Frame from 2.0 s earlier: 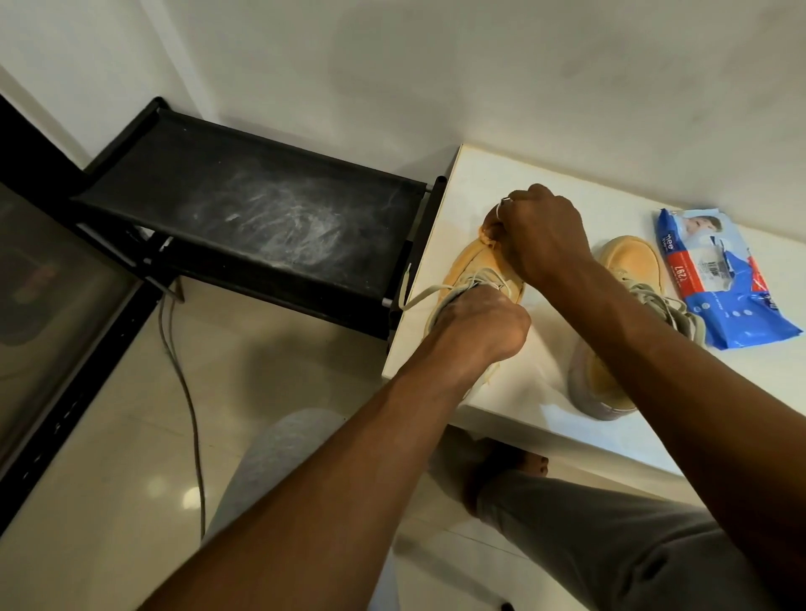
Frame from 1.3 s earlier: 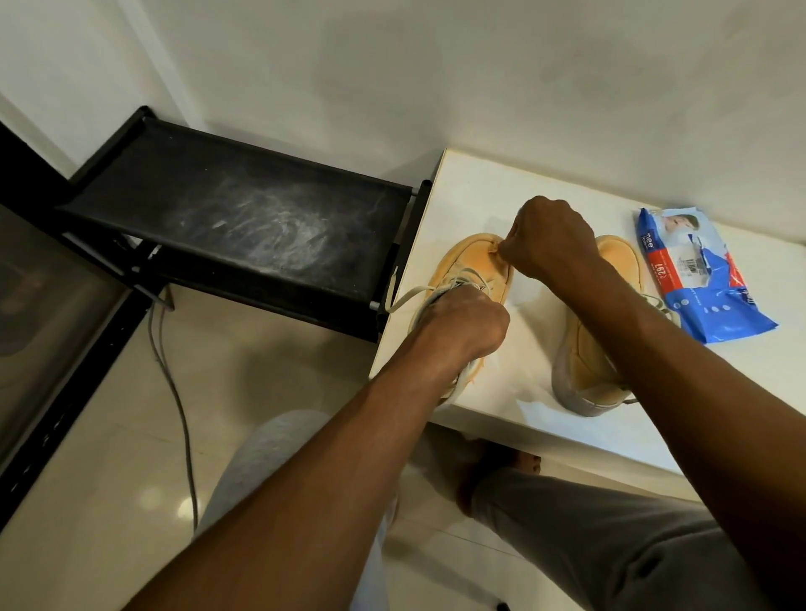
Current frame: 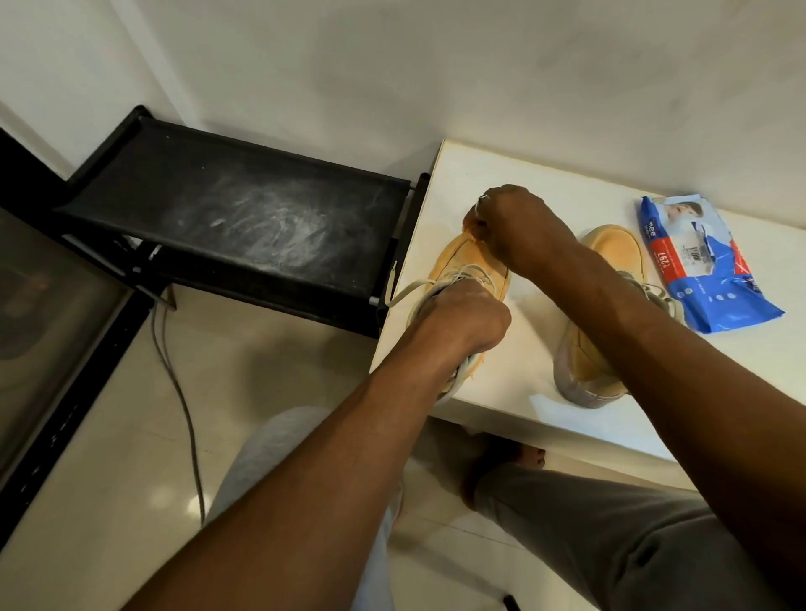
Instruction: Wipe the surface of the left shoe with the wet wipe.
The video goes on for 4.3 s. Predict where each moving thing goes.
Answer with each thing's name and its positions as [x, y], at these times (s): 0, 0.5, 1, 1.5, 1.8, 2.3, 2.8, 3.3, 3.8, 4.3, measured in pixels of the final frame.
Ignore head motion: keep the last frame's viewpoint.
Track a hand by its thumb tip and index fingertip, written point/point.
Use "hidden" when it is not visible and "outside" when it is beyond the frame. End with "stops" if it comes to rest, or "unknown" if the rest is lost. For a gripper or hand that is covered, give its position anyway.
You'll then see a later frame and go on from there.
tan lace-up shoe: [461, 289] [460, 289] [459, 289] [461, 289] [461, 290] [457, 303] [454, 283] [453, 279] stops
orange-stained wadded wet wipe: hidden hidden hidden hidden hidden [509, 274] [462, 285] [449, 291] [442, 310] [451, 281]
left hand: [487, 312]/[482, 316] [488, 305]/[485, 311] [483, 303]/[483, 313] [477, 303]/[479, 320] [476, 302]/[476, 314] [476, 284]/[461, 294] [446, 216]/[459, 265] [443, 205]/[466, 253] [439, 216]/[447, 255] [443, 209]/[447, 253]
right hand: [490, 232]/[472, 228] [450, 264]/[440, 285] [480, 241]/[457, 240] [511, 234]/[518, 235] [512, 246]/[523, 240] [518, 266]/[526, 281] [465, 275]/[463, 274] [451, 301]/[448, 279] [450, 310]/[444, 302] [457, 285]/[451, 273]

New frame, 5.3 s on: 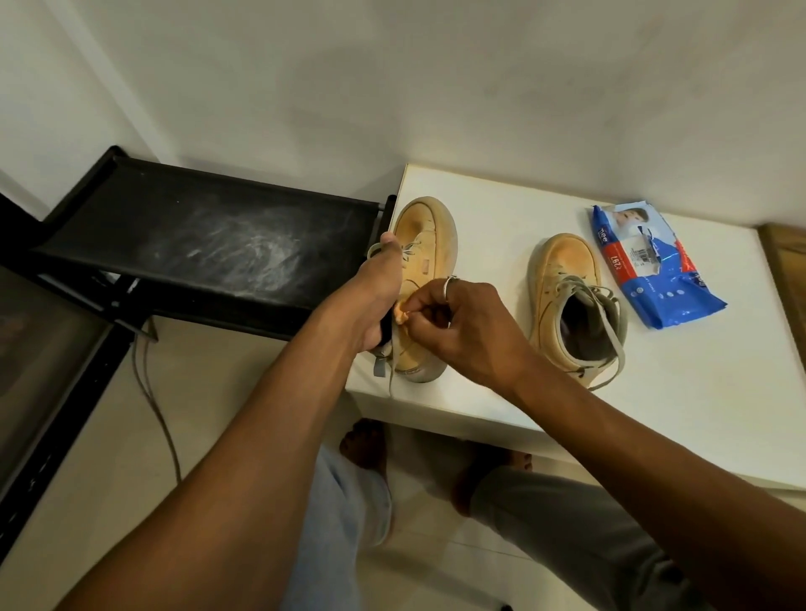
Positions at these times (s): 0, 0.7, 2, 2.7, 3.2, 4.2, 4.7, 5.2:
tan lace-up shoe: [416, 286] [415, 285] [421, 292] [429, 297] [426, 294] [425, 292] [414, 279] [418, 282]
orange-stained wadded wet wipe: [399, 314] [404, 301] [432, 268] [442, 296] [435, 282] [441, 306] [435, 272] [426, 273]
left hand: [390, 231]/[420, 269] [391, 230]/[421, 267] [395, 209]/[451, 269] [401, 212]/[454, 275] [397, 210]/[443, 268] [405, 216]/[442, 272] [413, 258]/[405, 268] [416, 265]/[408, 272]
right hand: [405, 312]/[401, 310] [411, 305]/[408, 302] [439, 264]/[434, 269] [450, 294]/[449, 306] [442, 272]/[434, 276] [446, 296]/[434, 295] [440, 268]/[435, 259] [433, 274]/[425, 266]

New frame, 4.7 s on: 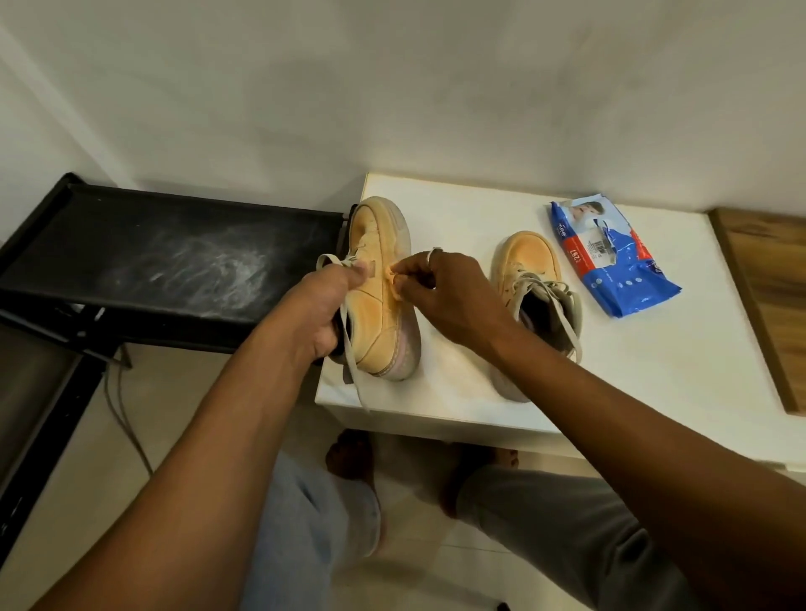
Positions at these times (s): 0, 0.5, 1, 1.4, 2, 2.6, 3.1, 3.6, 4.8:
tan lace-up shoe: [375, 287] [380, 291] [377, 292] [376, 292] [383, 290] [375, 287] [373, 282] [374, 248] [368, 234]
orange-stained wadded wet wipe: [393, 280] [384, 281] [382, 321] [384, 328] [389, 302] [399, 327] [402, 318] [416, 246] [399, 264]
left hand: [371, 267]/[366, 277] [376, 274]/[370, 281] [373, 281]/[367, 284] [372, 280]/[365, 283] [380, 274]/[373, 279] [369, 250]/[356, 274] [392, 287]/[374, 278] [385, 242]/[402, 238] [383, 243]/[395, 239]
right hand: [397, 276]/[393, 266] [391, 282]/[384, 275] [386, 316]/[378, 312] [383, 320]/[379, 315] [392, 298]/[386, 294] [402, 323]/[402, 325] [405, 313]/[407, 311] [427, 246]/[421, 237] [413, 263]/[404, 264]

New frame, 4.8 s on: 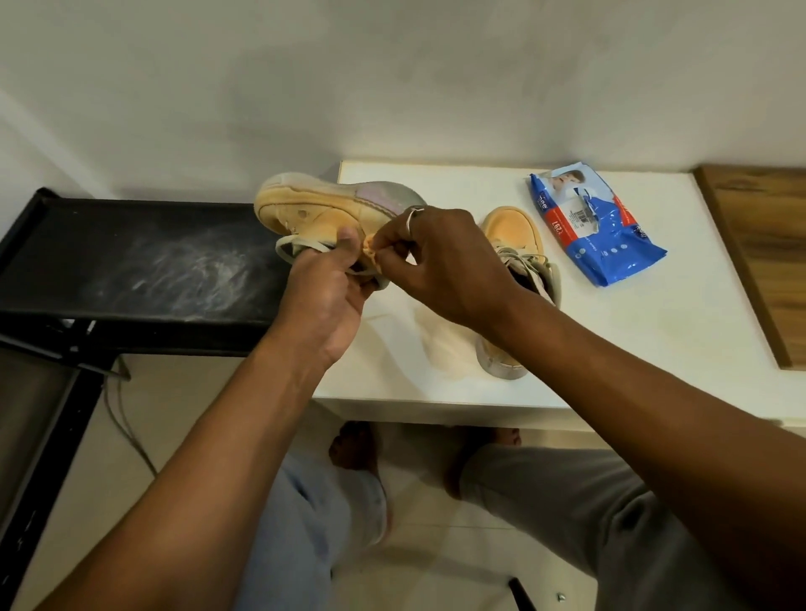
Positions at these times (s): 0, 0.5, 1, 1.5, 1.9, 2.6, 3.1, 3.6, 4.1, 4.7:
tan lace-up shoe: [338, 220] [363, 202] [362, 206] [357, 204] [351, 203] [352, 198] [358, 194] [346, 195] [333, 194] [342, 197]
orange-stained wadded wet wipe: [369, 248] [388, 168] [377, 189] [388, 189] [387, 194] [378, 172] [376, 179] [377, 180] [369, 200] [355, 164]
left hand: [352, 228]/[367, 224] [315, 186]/[358, 185] [378, 234]/[378, 201] [380, 236]/[382, 201] [363, 237]/[361, 203] [366, 216]/[370, 181] [363, 222]/[359, 167] [357, 220]/[343, 171] [343, 218]/[330, 172] [358, 216]/[346, 170]
right hand: [382, 246]/[374, 248] [406, 171]/[404, 156] [396, 189]/[391, 177] [402, 188]/[400, 180] [403, 194]/[398, 182] [389, 193]/[387, 160] [391, 186]/[386, 171] [391, 188]/[384, 173] [380, 206]/[376, 194] [370, 170]/[364, 157]

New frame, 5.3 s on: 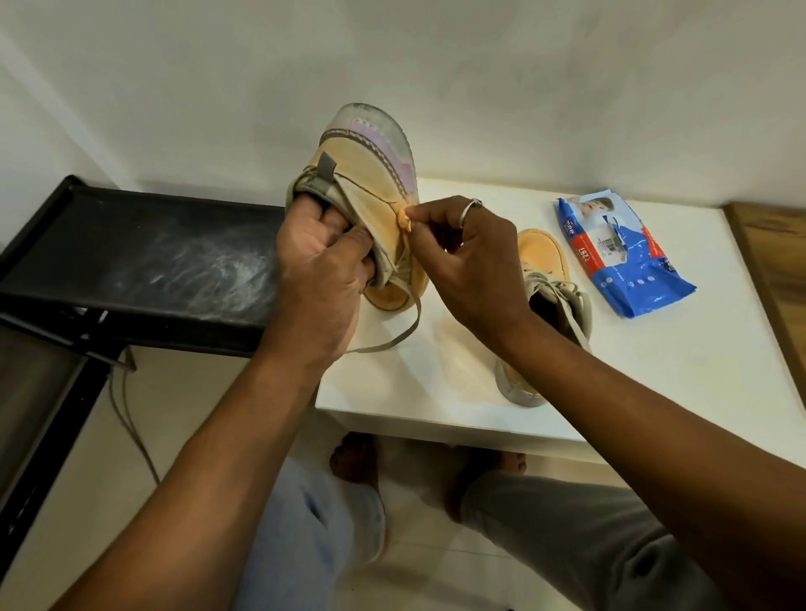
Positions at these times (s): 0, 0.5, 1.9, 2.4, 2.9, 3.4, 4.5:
tan lace-up shoe: [361, 205] [363, 204] [356, 207] [381, 210] [377, 208] [365, 203] [321, 231]
orange-stained wadded wet wipe: [404, 218] [415, 218] [396, 240] [367, 149] [401, 173] [381, 198] [377, 237]
left hand: [373, 225]/[359, 178] [376, 227]/[365, 176] [369, 228]/[353, 182] [398, 231]/[389, 188] [388, 234]/[374, 181] [376, 225]/[365, 177] [402, 274]/[385, 261]
right hand: [416, 222]/[410, 213] [423, 216]/[416, 209] [406, 237]/[398, 233] [387, 148]/[377, 138] [413, 172]/[406, 166] [392, 202]/[386, 192] [389, 237]/[379, 229]

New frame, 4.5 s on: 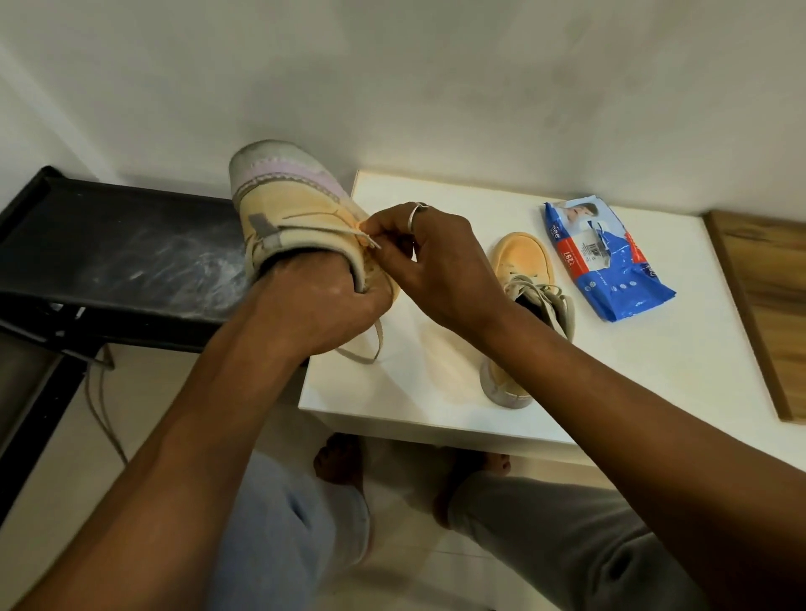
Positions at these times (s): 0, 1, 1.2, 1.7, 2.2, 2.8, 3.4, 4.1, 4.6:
tan lace-up shoe: [309, 229] [322, 275] [321, 279] [315, 282] [312, 284] [318, 278] [318, 281] [375, 306] [372, 321]
orange-stained wadded wet wipe: [365, 237] [352, 256] [348, 266] [322, 271] [320, 271] [373, 269] [356, 270] [405, 259] [412, 260]
left hand: [390, 275]/[373, 261] [356, 327]/[362, 301] [356, 330]/[364, 298] [353, 330]/[357, 290] [350, 334]/[353, 300] [348, 334]/[357, 317] [352, 332]/[359, 302] [365, 326]/[374, 321] [377, 343]/[385, 327]
right hand: [377, 237]/[368, 229] [366, 246]/[353, 247] [362, 261]/[346, 259] [333, 272]/[317, 263] [335, 266]/[321, 269] [394, 271]/[385, 269] [368, 270]/[350, 268] [419, 251]/[405, 252] [390, 274]/[376, 277]

